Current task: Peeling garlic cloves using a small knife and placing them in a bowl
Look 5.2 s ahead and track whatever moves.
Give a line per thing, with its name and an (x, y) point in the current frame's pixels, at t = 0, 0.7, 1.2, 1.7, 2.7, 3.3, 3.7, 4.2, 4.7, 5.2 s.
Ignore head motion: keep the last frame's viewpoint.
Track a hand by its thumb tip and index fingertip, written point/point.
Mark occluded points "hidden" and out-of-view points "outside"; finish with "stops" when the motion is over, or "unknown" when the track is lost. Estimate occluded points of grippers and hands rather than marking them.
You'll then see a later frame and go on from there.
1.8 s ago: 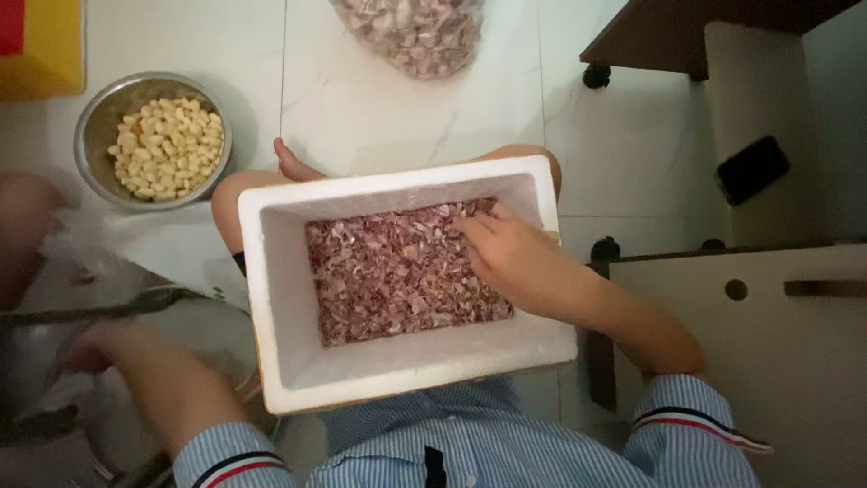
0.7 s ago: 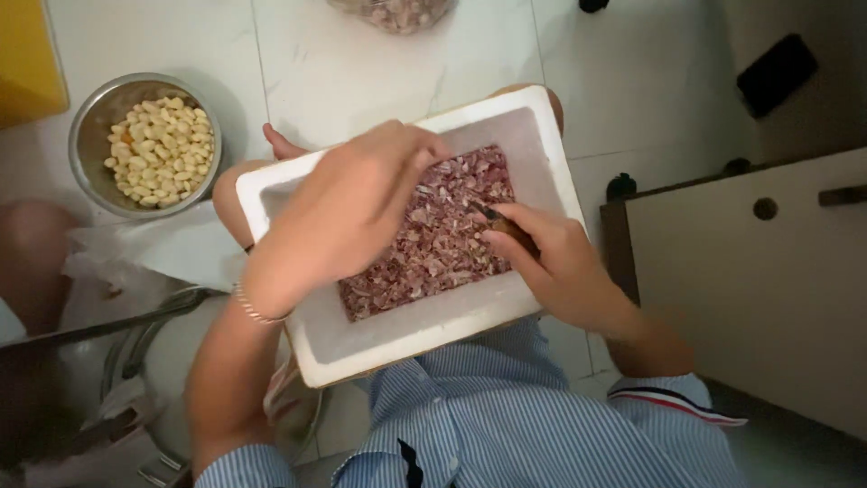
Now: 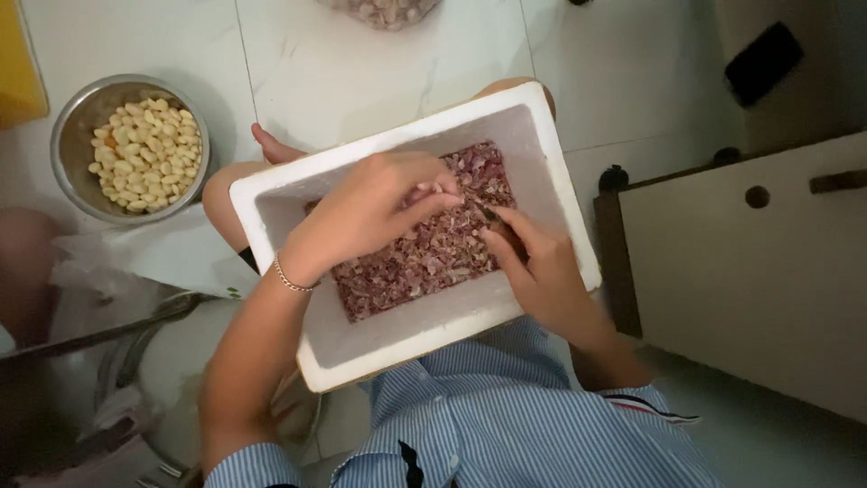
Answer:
small wooden-handled knife: (496, 224) (519, 248) (498, 254) (502, 255) hidden (495, 237) (499, 239) (491, 238) (498, 238) (507, 240)
garlic clove: hidden hidden (451, 217) (471, 234) (467, 209) (461, 207) (462, 210) stops
left hand: (454, 197)/(454, 198) (417, 196)/(441, 171) (458, 226)/(471, 137) (477, 269)/(488, 168) (464, 216)/(481, 200) (458, 214)/(472, 198) (458, 216)/(472, 202) (462, 218)/(476, 201) (462, 214)/(477, 196) (460, 208)/(481, 190)
right hand: (486, 230)/(484, 212) (475, 238)/(489, 246) (457, 236)/(463, 214) (455, 238)/(476, 221) (503, 248)/(499, 195) (488, 238)/(492, 196) (487, 236)/(492, 199) (485, 237)/(489, 199) (493, 235)/(481, 209) (499, 235)/(487, 209)

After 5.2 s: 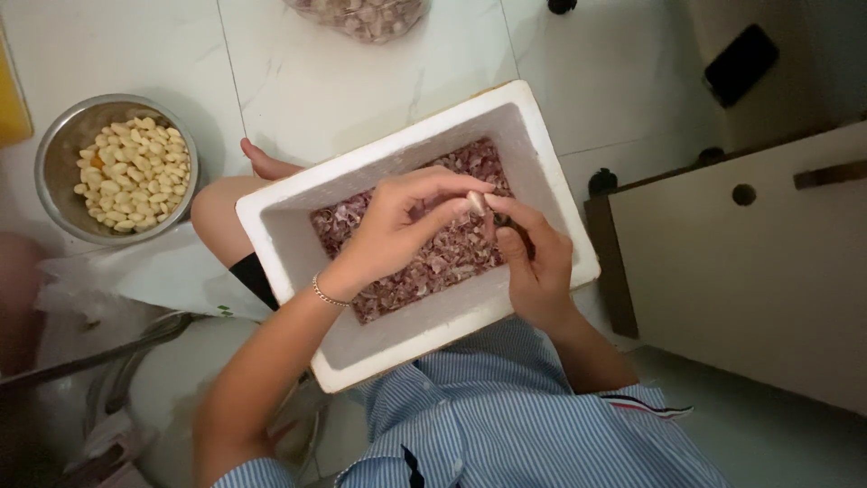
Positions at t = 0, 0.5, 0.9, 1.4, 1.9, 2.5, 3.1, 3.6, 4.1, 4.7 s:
small wooden-handled knife: (513, 233) (521, 239) (531, 240) (542, 244) (538, 249) (533, 250) (500, 241) (503, 237) (490, 232) (502, 231)
garlic clove: (475, 202) (478, 210) (491, 215) (495, 224) (491, 235) (486, 229) (481, 222) stops
left hand: (468, 201)/(488, 182) (475, 217)/(481, 197) (487, 227)/(493, 222) (489, 235)/(493, 229) (490, 249)/(508, 206) (485, 232)/(506, 206) (481, 235)/(493, 202) stops
right hand: (506, 228)/(491, 203) (495, 232)/(496, 207) (498, 228)/(500, 212) (503, 229)/(507, 218) (497, 236)/(502, 224) (516, 242)/(520, 208) (508, 244)/(498, 209) (507, 242)/(500, 210) (502, 237)/(482, 214) (515, 230)/(494, 214)

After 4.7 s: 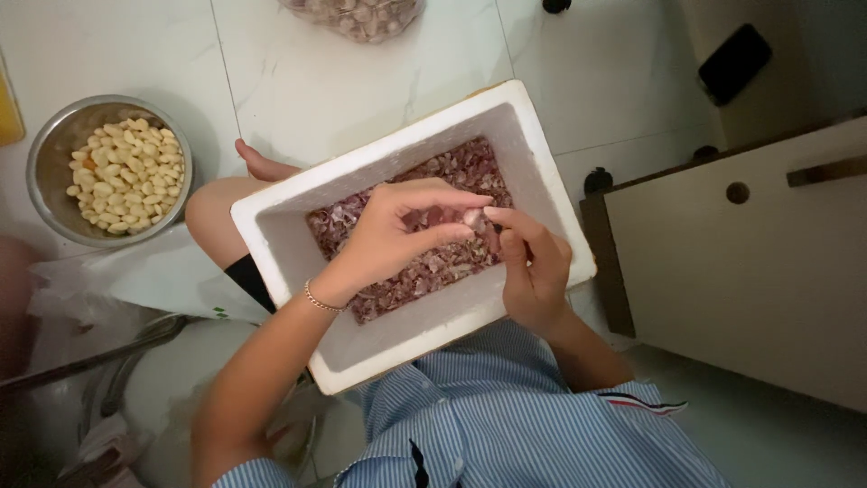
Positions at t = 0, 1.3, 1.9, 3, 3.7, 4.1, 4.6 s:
garlic clove: (474, 217) (465, 213) (466, 207) stops
left hand: (477, 230)/(486, 199) (472, 223)/(480, 193) (470, 222)/(476, 186) (470, 222)/(475, 189) (470, 221)/(474, 188) (467, 213)/(474, 188) (465, 210)/(472, 185)
right hand: (512, 229)/(490, 213) (501, 230)/(481, 208) (509, 228)/(493, 204) (503, 224)/(481, 205) (512, 223)/(494, 200) (494, 225)/(479, 202) (493, 222)/(476, 199)

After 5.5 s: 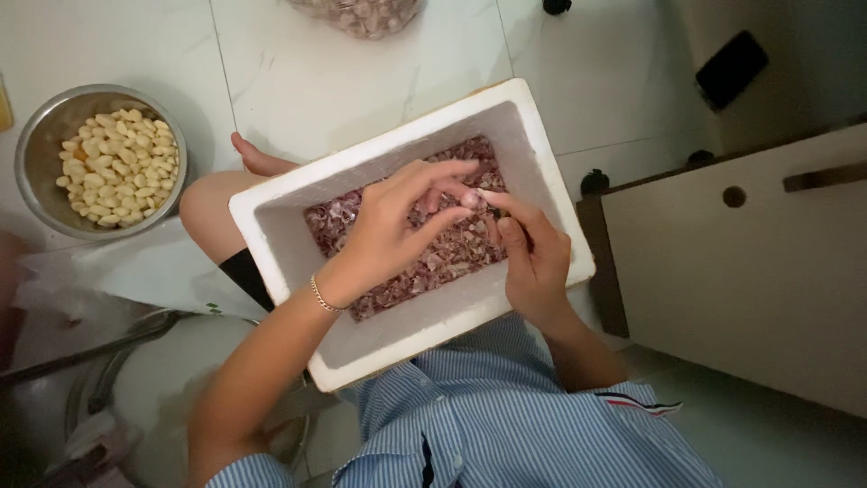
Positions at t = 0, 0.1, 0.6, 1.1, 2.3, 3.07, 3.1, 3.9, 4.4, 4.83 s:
left hand: (470, 210)/(473, 170) (470, 208)/(474, 182) (480, 211)/(483, 196) (477, 206)/(482, 191) (475, 204)/(482, 186) (467, 195)/(476, 174) (467, 195)/(477, 175) (469, 200)/(477, 185) (469, 197)/(477, 181) (469, 201)/(480, 190)

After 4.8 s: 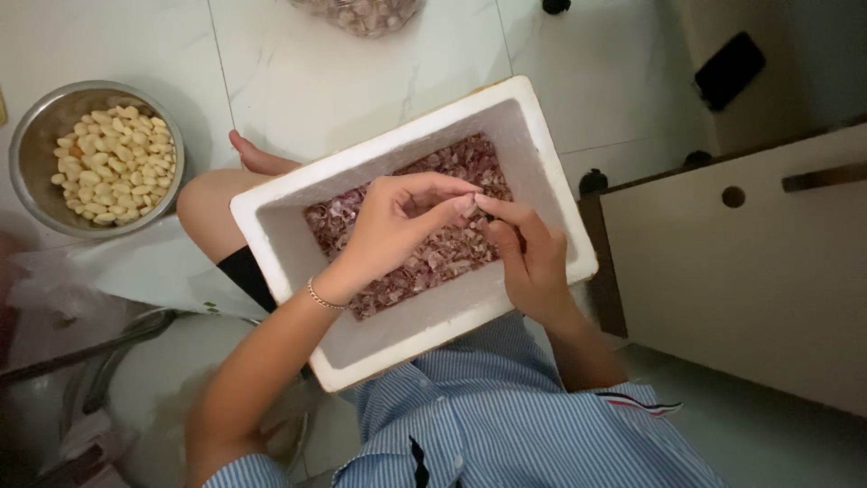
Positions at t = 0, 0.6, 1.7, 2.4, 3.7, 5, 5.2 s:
left hand: (470, 200)/(480, 189) (469, 199)/(477, 188) (467, 201)/(477, 191) (468, 200)/(479, 184) (471, 219)/(483, 194) stops
right hand: (498, 222)/(480, 200) (509, 222)/(496, 193) (499, 223)/(478, 202) (499, 221)/(494, 185) (513, 222)/(494, 204) (496, 227)/(483, 204) (498, 225)/(484, 204)

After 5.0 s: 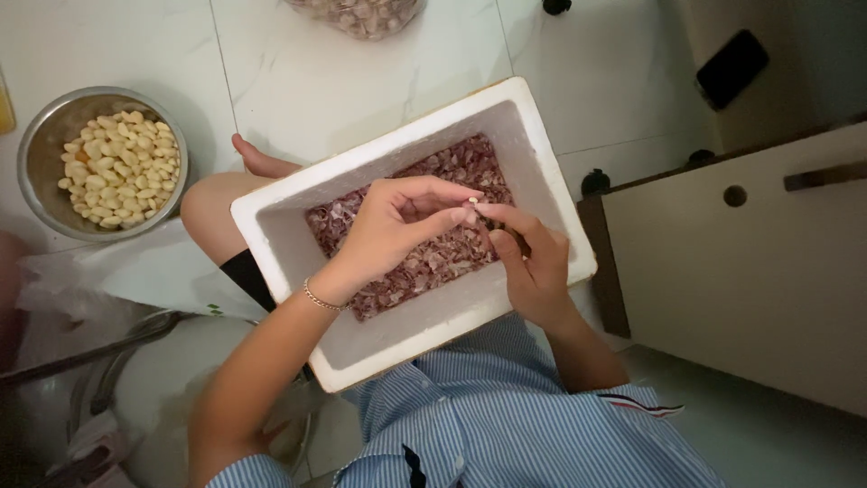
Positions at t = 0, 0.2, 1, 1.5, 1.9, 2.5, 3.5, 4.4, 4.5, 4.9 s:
small wooden-handled knife: (497, 228) (498, 228) (509, 225) (491, 223) (508, 222) (493, 223) (496, 230) (512, 237) stops
garlic clove: (470, 211) (471, 212) (467, 203) (466, 211) (469, 212) (469, 211) (474, 218) (474, 208) (477, 216) (483, 229)
left hand: (466, 215)/(479, 195) (467, 216)/(479, 194) (462, 209)/(473, 187) (464, 212)/(474, 193) (466, 212)/(479, 197) (465, 212)/(476, 193) (469, 216)/(483, 197) (471, 223)/(480, 192) (475, 226)/(486, 202) (485, 231)/(492, 225)
right hand: (495, 227)/(481, 205) (497, 225)/(482, 205) (503, 227)/(493, 203) (495, 228)/(479, 202) (514, 226)/(499, 203) (499, 227)/(486, 201) (507, 228)/(486, 212) (480, 239)/(480, 207) (483, 238)/(481, 207) (484, 239)/(482, 217)

